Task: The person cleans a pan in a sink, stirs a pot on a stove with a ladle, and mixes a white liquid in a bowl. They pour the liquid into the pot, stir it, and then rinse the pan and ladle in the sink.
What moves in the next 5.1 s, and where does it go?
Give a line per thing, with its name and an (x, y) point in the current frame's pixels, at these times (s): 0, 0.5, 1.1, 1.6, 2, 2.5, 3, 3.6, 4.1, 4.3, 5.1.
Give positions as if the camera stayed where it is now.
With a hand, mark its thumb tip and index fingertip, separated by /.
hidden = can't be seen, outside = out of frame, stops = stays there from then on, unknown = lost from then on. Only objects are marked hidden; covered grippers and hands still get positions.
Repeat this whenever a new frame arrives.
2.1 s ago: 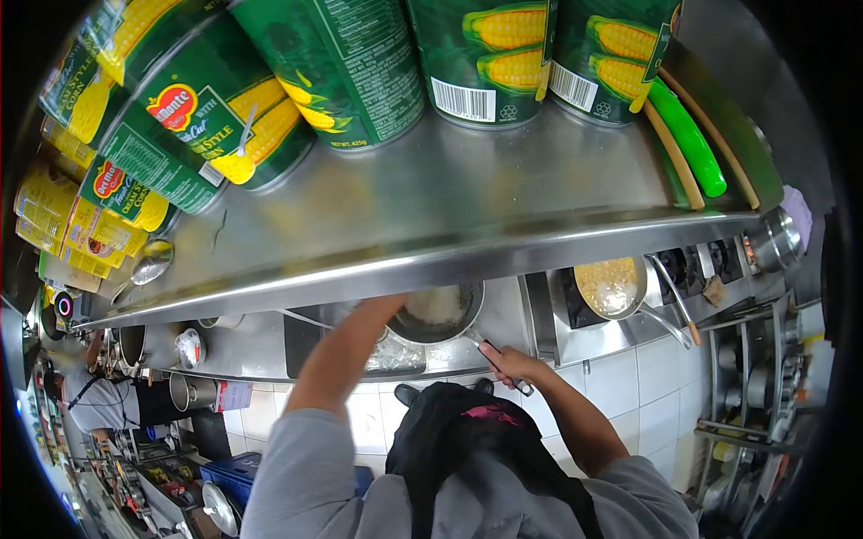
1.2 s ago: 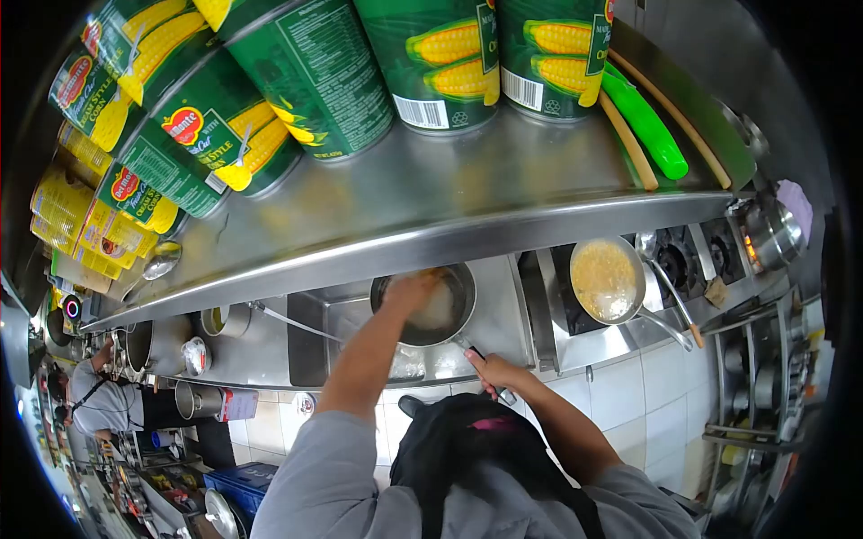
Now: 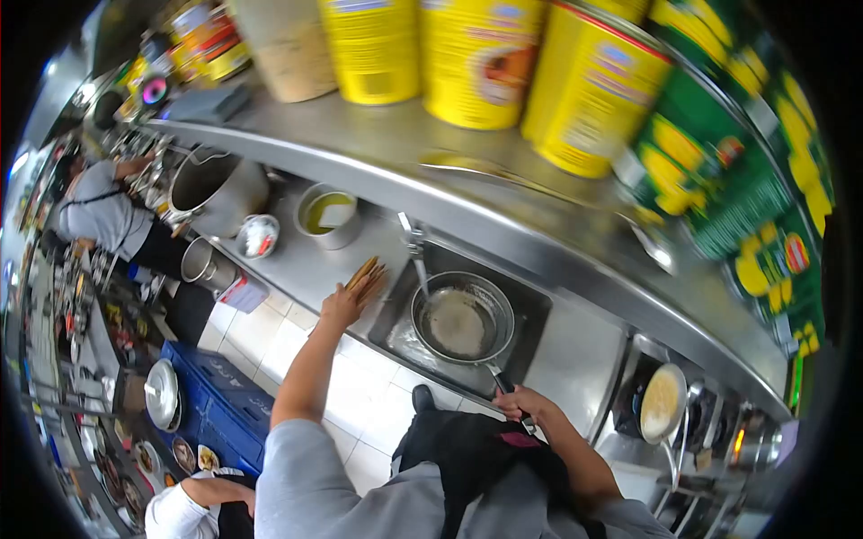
frying pan with black handle: (462, 319) (429, 309) (444, 313) (444, 314) (444, 315) (476, 317) (456, 307) (444, 298) (421, 297) (433, 305) (434, 297)
large aluminium stockpot: (218, 191) (218, 191) (218, 191) (218, 191) (218, 191) (218, 191) (218, 191) (177, 210) (172, 219) (190, 203) (211, 193)
left hand: (367, 303)/(367, 273) (431, 283)/(426, 269) (454, 305)/(456, 284) unknown
right hand: (495, 398)/(502, 394) (471, 395)/(479, 390) (491, 390)/(497, 395) unknown

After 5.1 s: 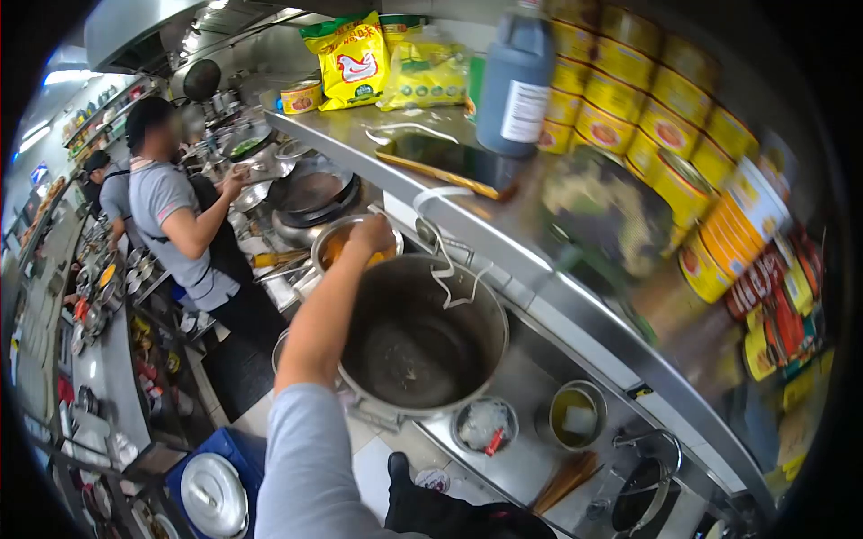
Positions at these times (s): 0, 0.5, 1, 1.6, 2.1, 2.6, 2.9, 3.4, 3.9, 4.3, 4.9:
frying pan with black handle: (645, 502) (653, 499) (646, 498) (654, 516) (676, 523) outside (663, 535) (663, 501) (668, 512) (692, 519) (703, 537)

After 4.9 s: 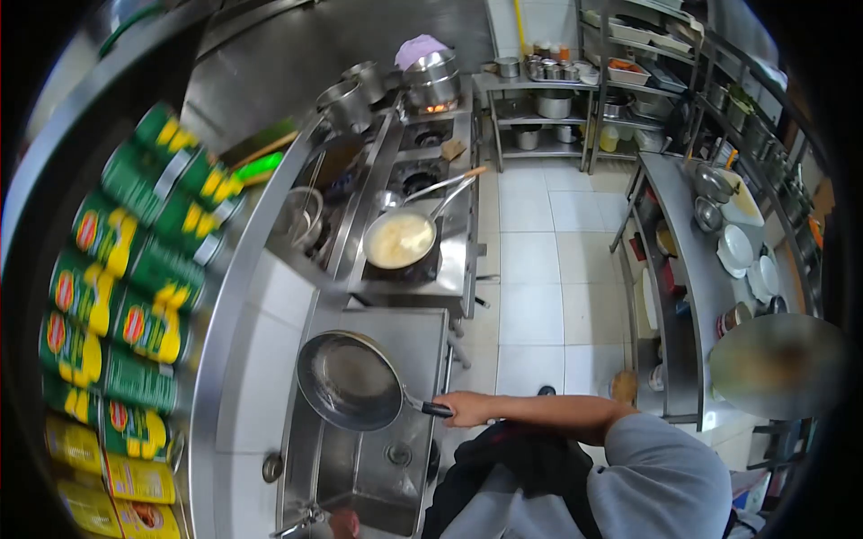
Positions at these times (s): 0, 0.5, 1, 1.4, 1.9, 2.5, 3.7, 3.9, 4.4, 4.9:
frying pan with black handle: (351, 381) (469, 227) (550, 124) (553, 92) (454, 122) (414, 172) stops
steel ladle with wooden handle: (427, 190) (427, 190) (427, 190) (425, 180) (418, 160) (428, 260) (425, 240) (434, 240) (445, 247) (445, 248)
left hand: (324, 499)/(325, 495) (398, 417)/(397, 418) (497, 190)/(502, 197) (457, 154)/(465, 160) (434, 141)/(442, 140) (467, 228)/(450, 237) (482, 239)/(460, 246) stops
right hand: (447, 421)/(439, 410) (553, 272)/(554, 269) (591, 172)/(595, 168) (582, 130)/(587, 127) (501, 122)/(499, 121) (459, 157)/(458, 159) (465, 266)/(466, 275) stops

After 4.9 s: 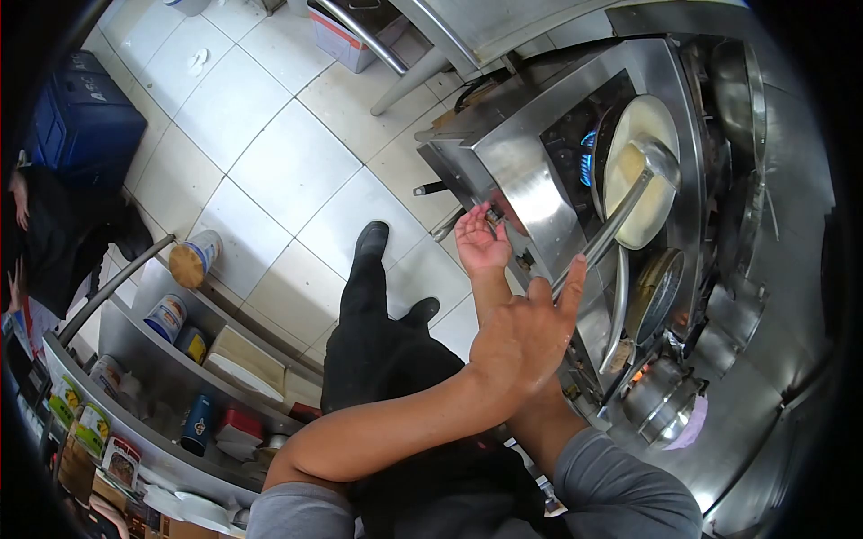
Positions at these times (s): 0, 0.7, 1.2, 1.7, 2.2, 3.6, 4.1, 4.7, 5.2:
steel ladle with wooden handle: (618, 218) (616, 222) (615, 224) (621, 225) (650, 244) (650, 256) (636, 266) (619, 277) (619, 277)
steel bowl of white liquid: (586, 470) (586, 470) (586, 470) (586, 470) (586, 470) (586, 470) (588, 470) (591, 441) (475, 535)
metal spoon: hidden hidden hidden hidden hidden hidden hidden (579, 500) outside
right hand: (502, 218)/(487, 203) (501, 219)/(488, 205) (501, 220)/(487, 205) (507, 227)/(478, 207) (481, 274)/(456, 272) (542, 478)/(539, 473) (585, 473)/(580, 478) (578, 463)/(587, 459) outside

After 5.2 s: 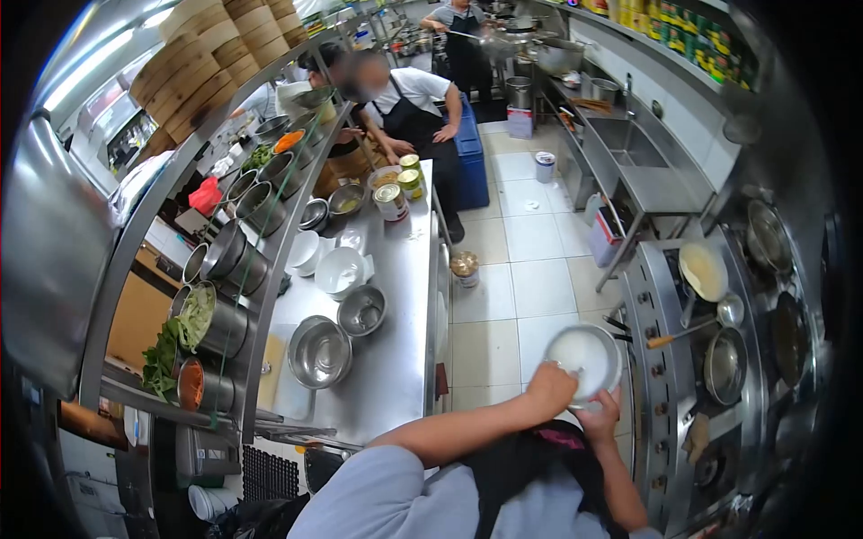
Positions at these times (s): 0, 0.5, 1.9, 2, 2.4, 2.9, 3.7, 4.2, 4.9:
steel bowl of white liquid: (584, 364) (429, 277) (395, 247) (396, 245) (397, 246) (398, 246) (398, 243) stops
metal spoon: (576, 373) hidden (403, 267) (391, 264) (383, 260) (394, 257) (388, 277) (405, 278) (385, 259)
left hand: (568, 387)/(566, 383) (413, 278)/(411, 279) (395, 278)/(399, 272) (386, 276)/(386, 271) (383, 267)/(381, 265) (386, 262)/(390, 260) (378, 277)/(384, 278) (399, 280)/(404, 280) (382, 262)/(381, 264)
right hand: (572, 400)/(592, 400) (443, 304)/(452, 291) (415, 269)/(421, 257) stops

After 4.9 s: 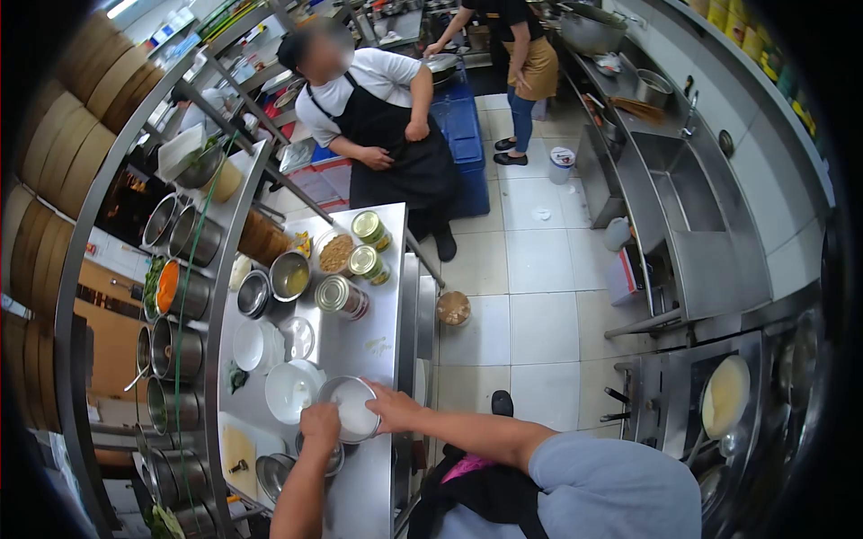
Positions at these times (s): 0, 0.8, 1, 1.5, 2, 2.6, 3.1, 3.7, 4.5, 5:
steel ladle with wooden handle: hidden hidden (691, 455) (691, 455) (691, 455) (727, 467) (716, 379) (716, 400) (709, 412) (714, 382)
steel bowl of white liquid: (351, 410) (347, 410) (351, 410) (513, 463) outside outside (753, 463) (756, 436) (762, 433) (764, 431)
metal spoon: (336, 403) (369, 420) (367, 437) (530, 494) outside outside (737, 489) (743, 454) (749, 451) (751, 452)
left hand: (332, 412)/(332, 409) (372, 421)/(367, 414) (370, 435)/(366, 429) (427, 417)/(430, 416) (644, 496)/(647, 489) (721, 486)/(717, 482) (698, 395)/(712, 378) (709, 416)/(708, 413) (710, 414)/(707, 412) (706, 402)/(716, 384)
right hand: (375, 425)/(377, 407) (374, 428)/(363, 405) (377, 431)/(381, 420) (507, 501)/(529, 490) outside outside (733, 477)/(739, 487) (739, 452)/(746, 455) stops

